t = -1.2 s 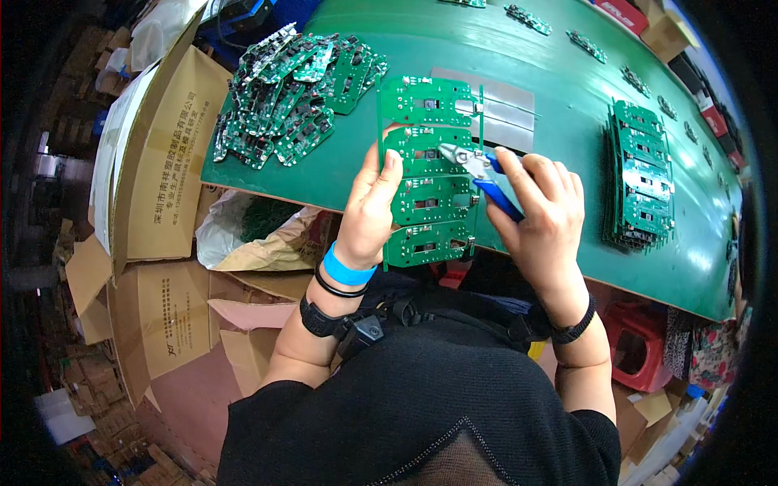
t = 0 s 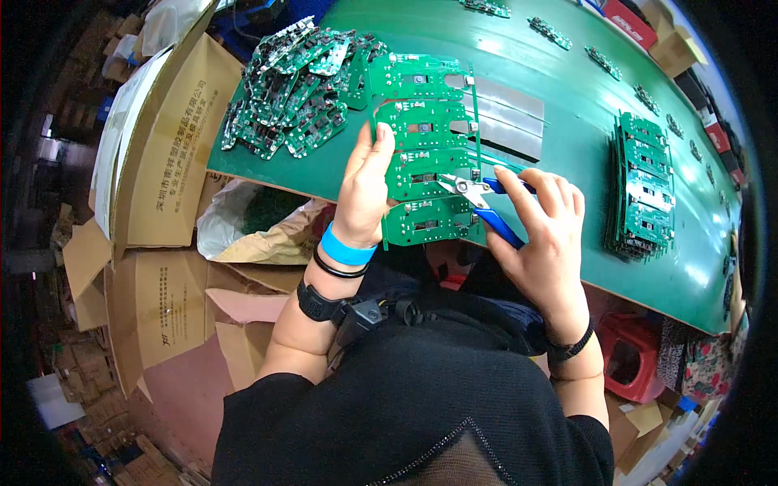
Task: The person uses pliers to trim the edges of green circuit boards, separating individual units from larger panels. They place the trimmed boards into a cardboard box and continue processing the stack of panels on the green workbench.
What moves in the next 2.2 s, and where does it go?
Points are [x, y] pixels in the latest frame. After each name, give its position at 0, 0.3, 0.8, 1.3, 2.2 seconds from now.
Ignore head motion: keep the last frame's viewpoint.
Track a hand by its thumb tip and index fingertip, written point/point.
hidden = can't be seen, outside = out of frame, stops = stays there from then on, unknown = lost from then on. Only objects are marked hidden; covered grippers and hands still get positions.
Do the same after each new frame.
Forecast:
green circuit board panel: [428, 149] [427, 147] [424, 143] [411, 161] [414, 129]
blue-handled cutting pliers: [483, 198] [475, 196] [476, 193] [512, 178] [480, 217]
left hand: [383, 124]/[407, 104] [392, 124]/[410, 100] [388, 120]/[409, 97] [365, 133]/[420, 127] [376, 102]/[402, 88]
right hand: [500, 230]/[504, 171] [497, 227]/[496, 169] [492, 225]/[493, 172] [516, 204]/[528, 161] [494, 248]/[498, 190]

